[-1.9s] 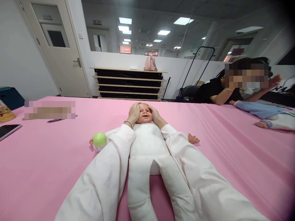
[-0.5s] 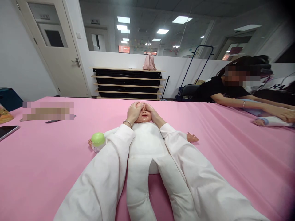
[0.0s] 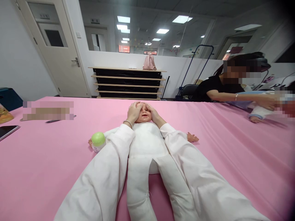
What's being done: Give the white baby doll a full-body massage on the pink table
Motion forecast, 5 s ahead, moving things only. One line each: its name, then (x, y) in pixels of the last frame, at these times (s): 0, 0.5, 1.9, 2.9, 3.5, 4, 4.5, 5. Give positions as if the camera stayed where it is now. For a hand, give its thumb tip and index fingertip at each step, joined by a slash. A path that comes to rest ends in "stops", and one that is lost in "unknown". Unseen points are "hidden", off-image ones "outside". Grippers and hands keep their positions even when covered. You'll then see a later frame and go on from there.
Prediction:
left hand: (140, 104)/(141, 103) (139, 104)/(141, 103) (145, 120)/(138, 107) (144, 119)/(138, 107) (142, 117)/(137, 107) (136, 115)/(137, 107) (135, 134)/(138, 127) (103, 140)/(90, 127)
right hand: (145, 104)/(142, 103) (145, 105)/(142, 103) (146, 118)/(149, 106) (147, 117)/(149, 106) (148, 113)/(149, 106) (150, 113)/(149, 106) (150, 112)/(148, 107) (125, 125)/(116, 129)

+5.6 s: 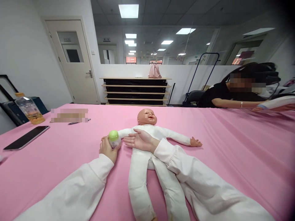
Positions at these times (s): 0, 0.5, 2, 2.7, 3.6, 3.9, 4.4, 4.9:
small clear bottle with green cap: (114, 139) (121, 140) (128, 142) (112, 139) stops
left hand: (117, 145)/(110, 136) (122, 144)/(114, 137) (125, 147)/(128, 137) (117, 142)/(106, 130) (134, 160)/(139, 150) (134, 162)/(140, 155) (157, 145)/(160, 146) (161, 155)/(167, 153)
right hand: (133, 130)/(127, 134) (137, 127)/(125, 133) (131, 132)/(124, 132) (130, 131)/(122, 134) (132, 127)/(123, 131) (137, 128)/(133, 129) (143, 130)/(136, 131) (144, 131)/(137, 132)

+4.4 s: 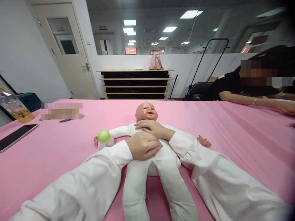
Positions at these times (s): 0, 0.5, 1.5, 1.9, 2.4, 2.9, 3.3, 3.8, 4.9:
left hand: (158, 148)/(162, 149) (163, 160)/(170, 157) (143, 155)/(149, 153) (149, 160)/(158, 151) (143, 157)/(152, 159) (144, 150)/(148, 148) (148, 153)/(153, 143) (143, 148)/(147, 140) (142, 144)/(147, 137)
right hand: (141, 128)/(134, 129) (143, 129)/(134, 130) (164, 147)/(154, 143) (161, 150)/(150, 140) (162, 152)/(155, 150) (164, 144)/(157, 142) (162, 145)/(154, 138) (160, 154)/(149, 145) (162, 155)/(149, 147)

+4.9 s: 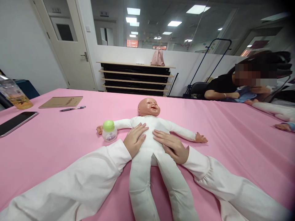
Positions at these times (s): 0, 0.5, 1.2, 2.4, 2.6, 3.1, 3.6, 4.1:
left hand: (145, 135)/(149, 129) (148, 151)/(153, 153) (154, 157)/(164, 157) (154, 143)/(161, 140) (148, 140)/(154, 135) (153, 145)/(160, 141) (152, 147)/(156, 145) (145, 133)/(150, 127)
right hand: (163, 145)/(153, 138) (143, 136)/(135, 134) (151, 135)/(142, 131) (141, 122)/(134, 125) (149, 122)/(141, 120) (147, 124)/(139, 124) (162, 130)/(153, 128) (153, 122)/(146, 118)

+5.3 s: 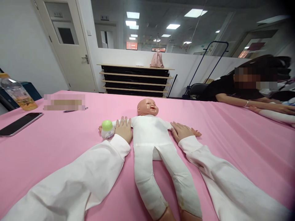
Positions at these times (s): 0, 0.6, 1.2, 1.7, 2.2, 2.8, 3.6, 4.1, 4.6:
left hand: (131, 128)/(130, 119) (130, 129)/(130, 120) (142, 180)/(151, 169) (140, 180)/(150, 167) (142, 203)/(153, 200) (143, 192)/(154, 184) (143, 185)/(153, 181) (142, 187)/(153, 169) (138, 169)/(146, 152)
right hand: (173, 128)/(170, 124) (176, 190)/(160, 179) (179, 187)/(161, 164) (181, 177)/(167, 154) (189, 205)/(167, 184) (179, 186)/(162, 162) (172, 179)/(158, 156) (174, 186)/(158, 158) (173, 171)/(161, 150)

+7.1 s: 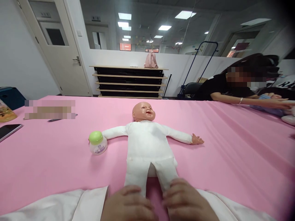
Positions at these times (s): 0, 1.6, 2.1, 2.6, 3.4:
white baby doll: (148, 145) (146, 137) (145, 137) (145, 137) (147, 139)
left hand: outside (125, 113)/(121, 112) (130, 115)/(119, 109) (129, 119)/(124, 113) (131, 139)/(131, 127)

